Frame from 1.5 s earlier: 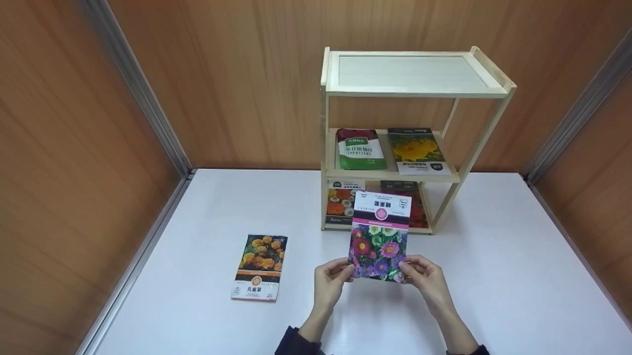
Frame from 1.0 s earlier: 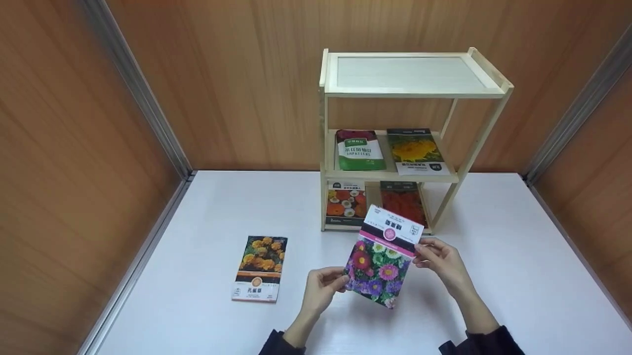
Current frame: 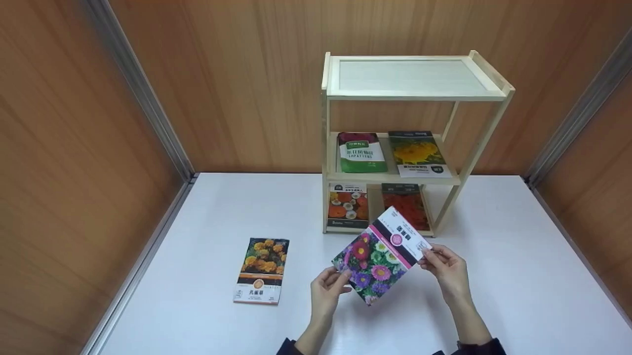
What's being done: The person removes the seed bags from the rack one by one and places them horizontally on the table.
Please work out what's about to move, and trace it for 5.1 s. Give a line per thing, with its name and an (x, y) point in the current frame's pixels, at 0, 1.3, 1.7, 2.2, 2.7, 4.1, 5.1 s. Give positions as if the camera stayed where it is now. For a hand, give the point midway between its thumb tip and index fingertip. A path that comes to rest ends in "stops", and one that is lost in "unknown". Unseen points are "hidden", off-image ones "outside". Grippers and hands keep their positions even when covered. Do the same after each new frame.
purple and pink aster seed bag: (382, 255) (381, 279) (379, 283) (380, 252) (375, 252) (376, 266) (325, 267)
left hand: (343, 269) (345, 288) (341, 286) (355, 272) (369, 276) (346, 282) (295, 279)
right hand: (421, 251) (411, 266) (408, 269) (414, 258) (407, 262) (398, 279) (342, 279)

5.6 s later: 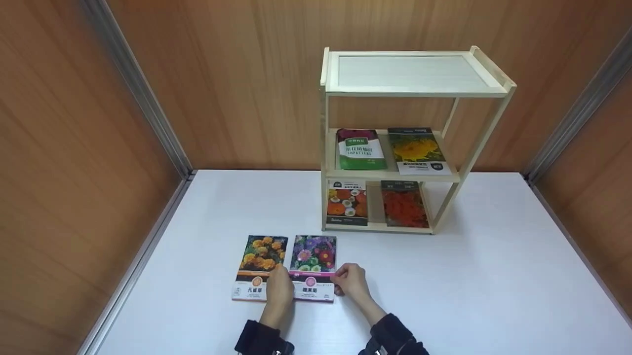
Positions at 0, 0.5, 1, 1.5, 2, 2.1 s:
left hand: (281, 276) (285, 277) (298, 270) (320, 234) (347, 190) (352, 179)
right hand: (330, 279) (329, 279) (338, 281) (364, 254) (378, 192) (379, 177)

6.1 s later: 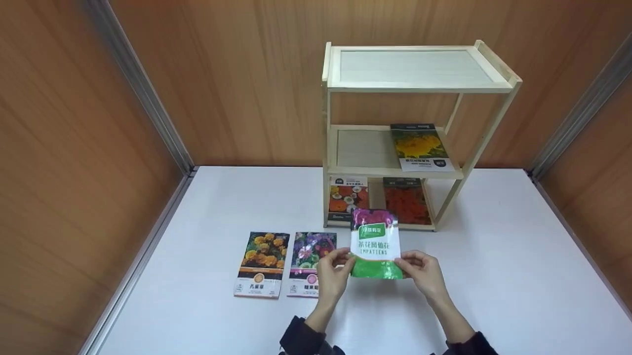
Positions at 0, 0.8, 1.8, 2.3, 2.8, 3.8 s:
green and white impatiens seed bag: (375, 244) (368, 261) stops
left hand: (349, 254) (344, 275) (343, 273) (354, 265) (374, 228) (411, 156)
right hand: (392, 260) (382, 275) (383, 277) (390, 275) (400, 244) unknown

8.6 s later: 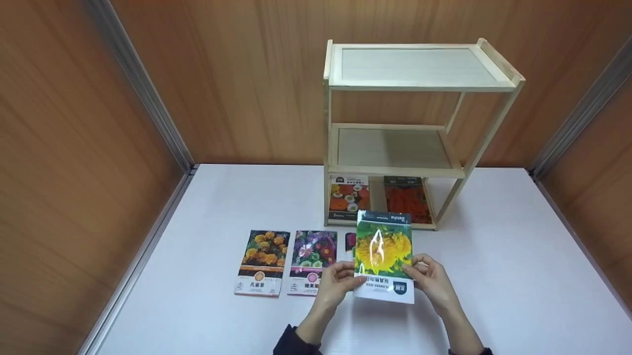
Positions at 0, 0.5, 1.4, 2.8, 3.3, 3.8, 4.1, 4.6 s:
yellow sunflower seed bag: (383, 256) (383, 258) (381, 256) (380, 255) (368, 250) (371, 253) (376, 260) (373, 263)

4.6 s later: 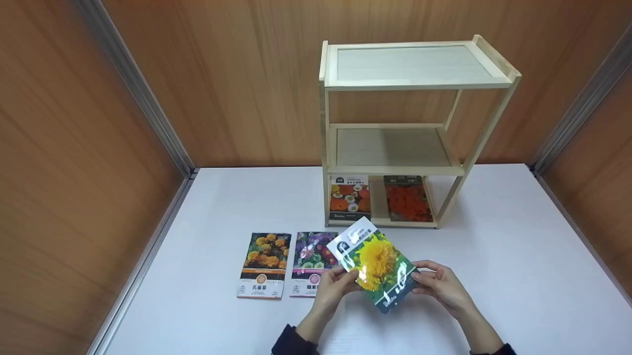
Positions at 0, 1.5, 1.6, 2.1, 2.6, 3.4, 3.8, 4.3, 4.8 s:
yellow sunflower seed bag: (374, 263) (385, 258) (386, 258) (407, 257) (420, 261) stops
left hand: (354, 269) (360, 275) (362, 275) (384, 275) (401, 279) (406, 283) (399, 281) (373, 260) (357, 223)
right hand: (405, 271) (409, 277) (411, 278) (429, 279) (444, 280) (449, 282) (449, 280) (425, 264) (392, 228)

